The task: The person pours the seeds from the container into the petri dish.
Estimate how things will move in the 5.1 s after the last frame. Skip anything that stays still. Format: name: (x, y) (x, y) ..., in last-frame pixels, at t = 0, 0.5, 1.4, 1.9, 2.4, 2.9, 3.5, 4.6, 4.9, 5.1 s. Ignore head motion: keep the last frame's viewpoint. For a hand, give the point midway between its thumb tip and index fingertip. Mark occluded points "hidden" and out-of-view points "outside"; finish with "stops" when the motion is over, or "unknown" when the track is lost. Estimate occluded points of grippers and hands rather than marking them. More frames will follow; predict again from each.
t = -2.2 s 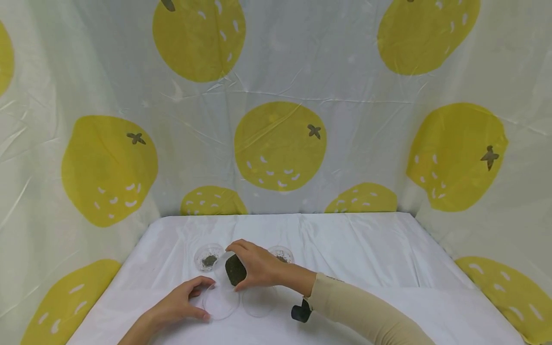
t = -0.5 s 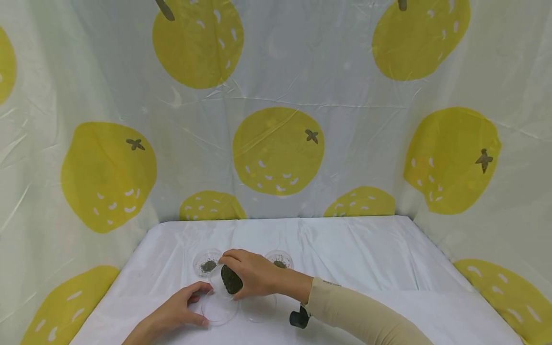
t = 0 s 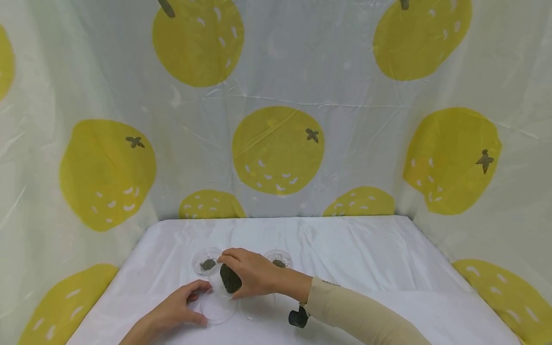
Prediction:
clear square seed container: (227, 278) (227, 279) (224, 281) (224, 283) (223, 285) (223, 286) (223, 287) (222, 290) (222, 290) (223, 285)
right hand: (230, 281) (230, 282) (228, 285) (227, 286) (227, 289) (226, 289) (225, 292) (224, 293) (224, 293) (225, 288)

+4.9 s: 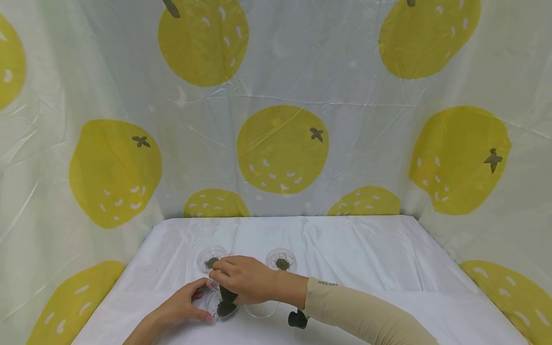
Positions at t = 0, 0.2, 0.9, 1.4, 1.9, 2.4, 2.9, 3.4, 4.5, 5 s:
clear square seed container: (226, 288) (227, 283) (232, 270) (240, 263) (250, 253) (271, 247) (288, 245) (311, 249) (351, 254) (363, 259)
right hand: (228, 291) (229, 286) (237, 267) (243, 255) (259, 244) (279, 238) (298, 237) (321, 240) (362, 245) (375, 251)

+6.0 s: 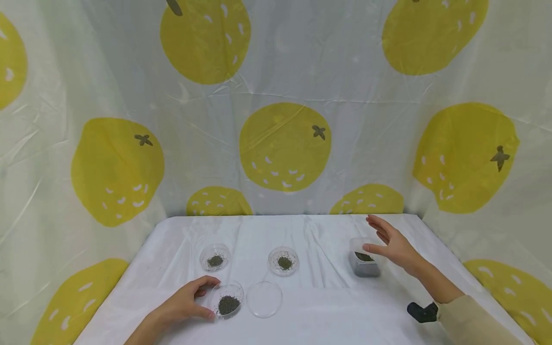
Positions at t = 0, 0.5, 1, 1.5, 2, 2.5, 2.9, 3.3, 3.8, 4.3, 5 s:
clear petri dish lid: (264, 299) (264, 299) (264, 299) (264, 299) (264, 299) (264, 299) (263, 298) (262, 297) (260, 294) (258, 288) (253, 284)
right hand: (372, 232) (350, 231) (316, 245) (291, 272) (282, 292) (276, 300) (270, 298) (269, 296) (264, 289) (259, 283) (254, 280)

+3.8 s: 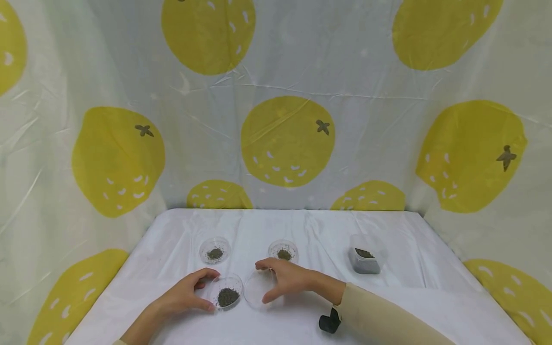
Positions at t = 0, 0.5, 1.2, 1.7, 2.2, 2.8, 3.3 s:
clear petri dish lid: (260, 288) (258, 282) (252, 279) (243, 279) (232, 285) (226, 288) (225, 292)
right hand: (264, 283) (258, 278) (254, 275) (247, 278) (239, 284) (233, 289) (232, 292)

